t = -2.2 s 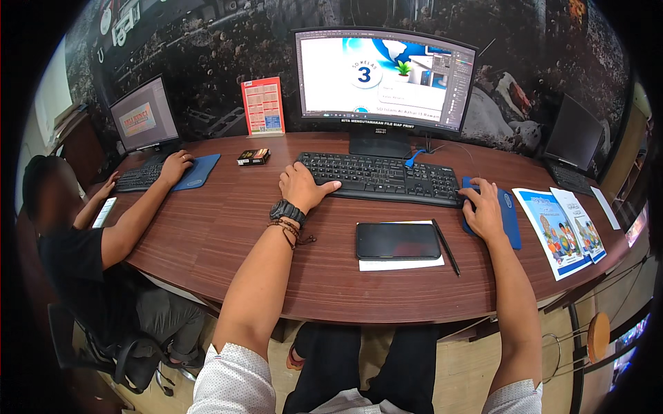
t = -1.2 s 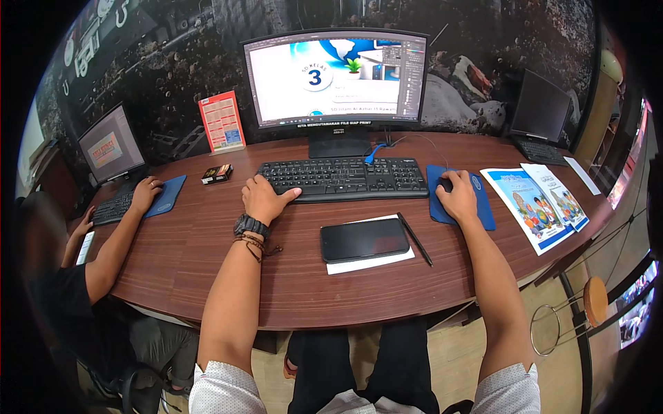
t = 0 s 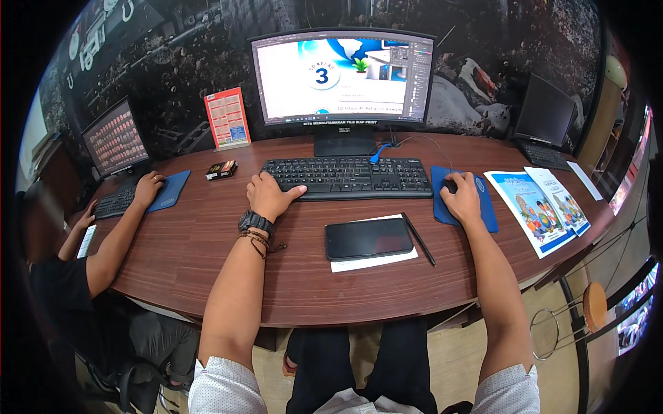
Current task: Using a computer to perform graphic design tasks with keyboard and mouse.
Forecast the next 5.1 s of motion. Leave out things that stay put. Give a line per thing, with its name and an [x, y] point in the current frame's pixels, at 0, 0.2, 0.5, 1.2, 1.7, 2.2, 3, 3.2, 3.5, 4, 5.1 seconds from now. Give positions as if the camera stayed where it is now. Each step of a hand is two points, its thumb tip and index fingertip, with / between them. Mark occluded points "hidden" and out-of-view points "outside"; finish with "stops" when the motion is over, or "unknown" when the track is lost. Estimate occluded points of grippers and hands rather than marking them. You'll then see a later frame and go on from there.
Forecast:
left hand: [303, 190]/[267, 179] [306, 190]/[284, 178] [308, 189]/[292, 181] [292, 184]/[279, 179] [290, 187]/[273, 187] [291, 187]/[274, 186] [291, 187]/[273, 182] stops

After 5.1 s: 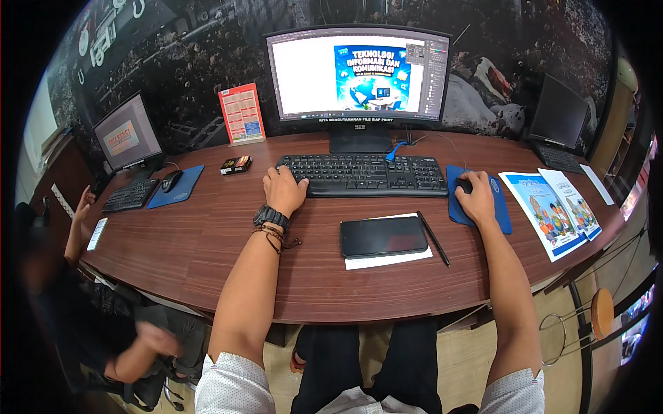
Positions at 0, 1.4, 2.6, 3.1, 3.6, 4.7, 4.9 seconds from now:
left hand: [304, 182]/[286, 174] [305, 182]/[289, 174] [304, 182]/[285, 173] [309, 178]/[307, 174] [316, 179]/[302, 171] [319, 182]/[296, 169] [320, 185]/[296, 168]

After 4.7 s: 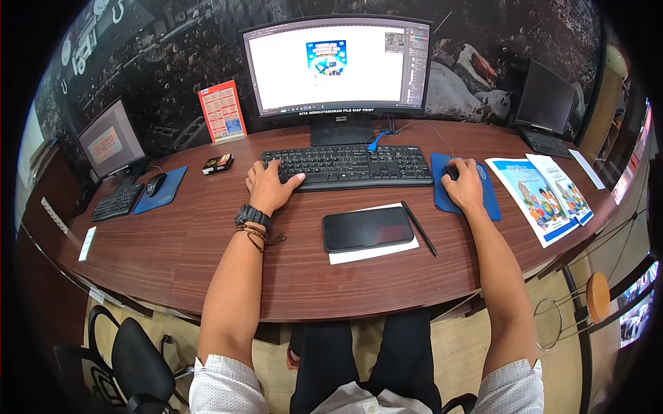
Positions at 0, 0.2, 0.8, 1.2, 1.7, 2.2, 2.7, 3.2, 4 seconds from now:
left hand: [302, 176]/[278, 164] [302, 179]/[278, 164] [303, 180]/[278, 164] [302, 180]/[277, 165] [303, 180]/[278, 164] [302, 179]/[278, 165] [303, 180]/[278, 165] [305, 181]/[276, 165] [306, 181]/[266, 177]

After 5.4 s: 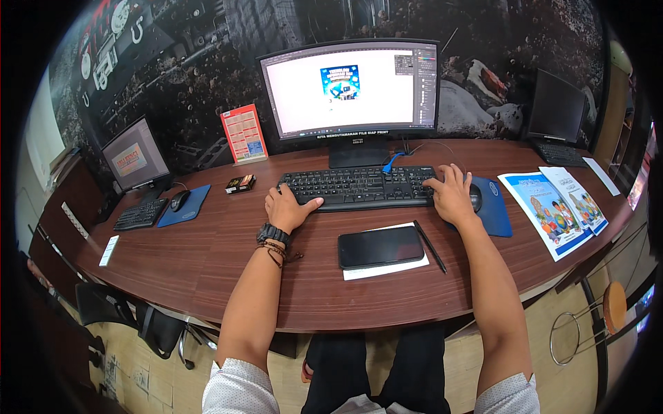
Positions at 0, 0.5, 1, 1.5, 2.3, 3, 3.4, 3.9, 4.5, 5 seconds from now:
right hand: [438, 193]/[427, 188] [437, 195]/[426, 189] [440, 191]/[431, 188] [459, 189]/[463, 178] [458, 193]/[463, 179] [459, 196]/[463, 183] [460, 194]/[463, 183] [458, 193]/[462, 181] [451, 193]/[451, 180] [426, 192]/[429, 183]

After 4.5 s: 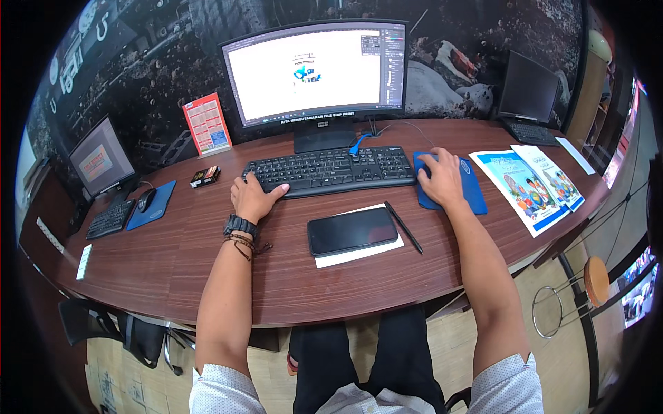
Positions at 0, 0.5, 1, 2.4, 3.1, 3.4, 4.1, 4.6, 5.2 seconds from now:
right hand: [421, 173]/[421, 160] [395, 172]/[398, 164] [427, 171]/[431, 159] stops

